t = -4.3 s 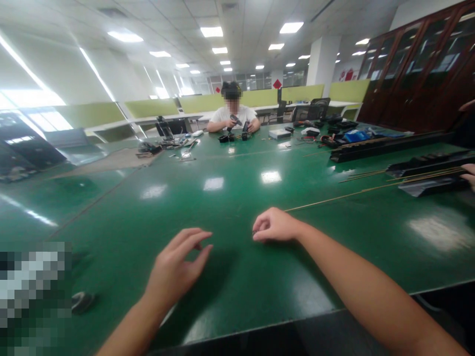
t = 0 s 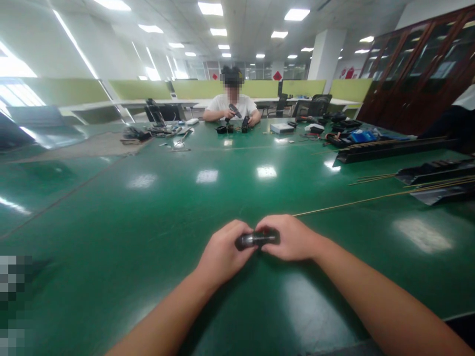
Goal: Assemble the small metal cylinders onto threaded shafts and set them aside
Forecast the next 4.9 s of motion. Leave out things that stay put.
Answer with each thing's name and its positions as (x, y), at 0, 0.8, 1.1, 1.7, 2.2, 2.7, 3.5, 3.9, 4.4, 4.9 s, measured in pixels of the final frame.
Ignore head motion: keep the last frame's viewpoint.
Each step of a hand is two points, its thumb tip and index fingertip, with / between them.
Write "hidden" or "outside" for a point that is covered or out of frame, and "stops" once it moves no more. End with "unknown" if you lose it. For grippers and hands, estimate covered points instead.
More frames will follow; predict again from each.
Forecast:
left hand: (252, 244)/(252, 240) (257, 250)/(256, 241) (256, 249)/(254, 242) (255, 249)/(252, 242) (255, 248)/(251, 242) (254, 246)/(251, 240) (252, 243)/(248, 235) (251, 242)/(247, 234) stops
right hand: (267, 247)/(257, 236) (265, 253)/(260, 245) (264, 252)/(261, 246) (265, 248)/(262, 246) (265, 249)/(264, 246) (265, 247)/(265, 244) (268, 241)/(269, 239) stops

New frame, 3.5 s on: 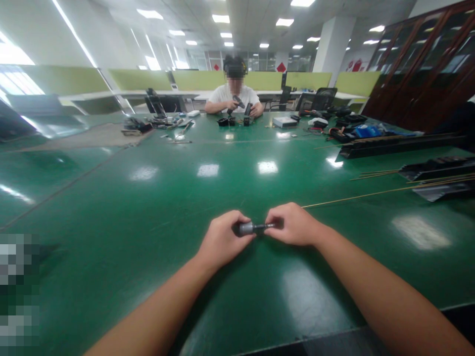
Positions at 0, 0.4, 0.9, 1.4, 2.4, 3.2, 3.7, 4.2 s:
small metal cylinder with threaded shaft: (247, 228) (246, 228) (245, 226) (244, 225) (244, 224) (163, 240) (117, 271) (8, 344)
left hand: (252, 234)/(249, 226) (251, 233)/(248, 225) (250, 232)/(247, 224) (249, 230)/(246, 222) (247, 229)/(244, 221) (179, 243)/(170, 233) unknown

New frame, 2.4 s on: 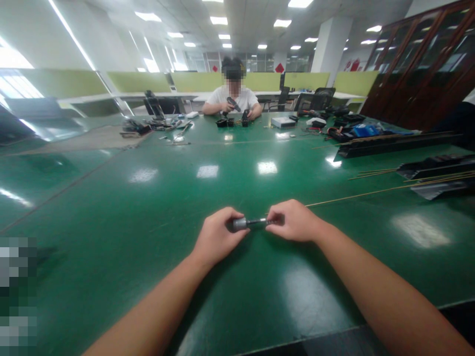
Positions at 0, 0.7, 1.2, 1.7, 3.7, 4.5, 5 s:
small metal cylinder with threaded shaft: (241, 224) (161, 241) (114, 273) (4, 347) (4, 347) (194, 260) (246, 237)
left hand: (245, 229)/(242, 222) (177, 244)/(168, 235) unknown
right hand: (269, 229)/(270, 226) (268, 230)/(269, 226) (267, 232)/(268, 228) (264, 236)/(265, 233) stops

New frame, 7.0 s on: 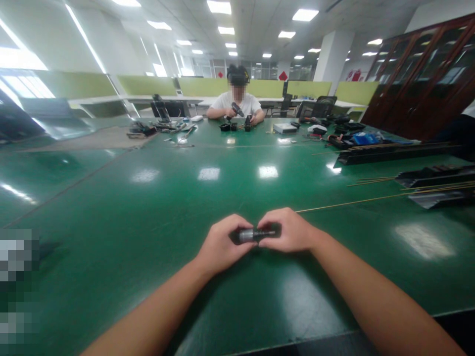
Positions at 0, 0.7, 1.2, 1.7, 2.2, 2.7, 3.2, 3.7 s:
right hand: (262, 246)/(258, 235) (263, 245)/(259, 241) (264, 244)/(261, 242) (265, 243)/(262, 242) (265, 243)/(263, 240) (265, 240)/(265, 237) (266, 237)/(266, 235) (267, 236)/(267, 233)

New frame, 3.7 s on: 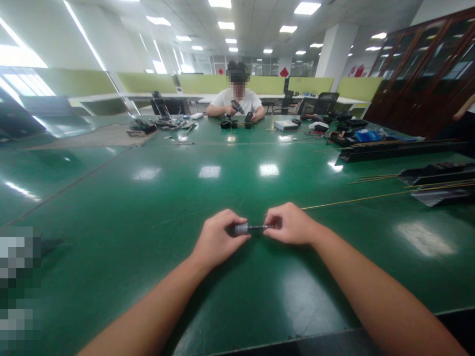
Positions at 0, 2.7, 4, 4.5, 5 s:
small metal cylinder with threaded shaft: (243, 228) (34, 312) (34, 312) (155, 274) (221, 253)
left hand: (248, 234)/(246, 226) (183, 259)/(181, 253) unknown
right hand: (267, 233)/(267, 230) (271, 247)/(273, 243) (276, 254)/(279, 249) stops

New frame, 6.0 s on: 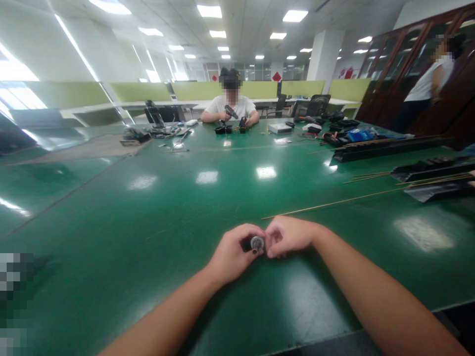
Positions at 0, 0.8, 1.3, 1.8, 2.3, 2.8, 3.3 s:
small metal cylinder with threaded shaft: (257, 243) (256, 244) (255, 243) (251, 237) stops
left hand: (262, 250)/(266, 240) (268, 253)/(263, 240) (268, 255)/(259, 239) (258, 243)/(253, 233) (254, 241)/(254, 231) (253, 241)/(251, 233) (253, 242)/(251, 235)
right hand: (270, 261)/(269, 257) (266, 263)/(272, 255) (269, 259)/(271, 255) (267, 259)/(267, 251) (262, 253)/(256, 238) (264, 244)/(258, 238) (260, 244)/(258, 241)

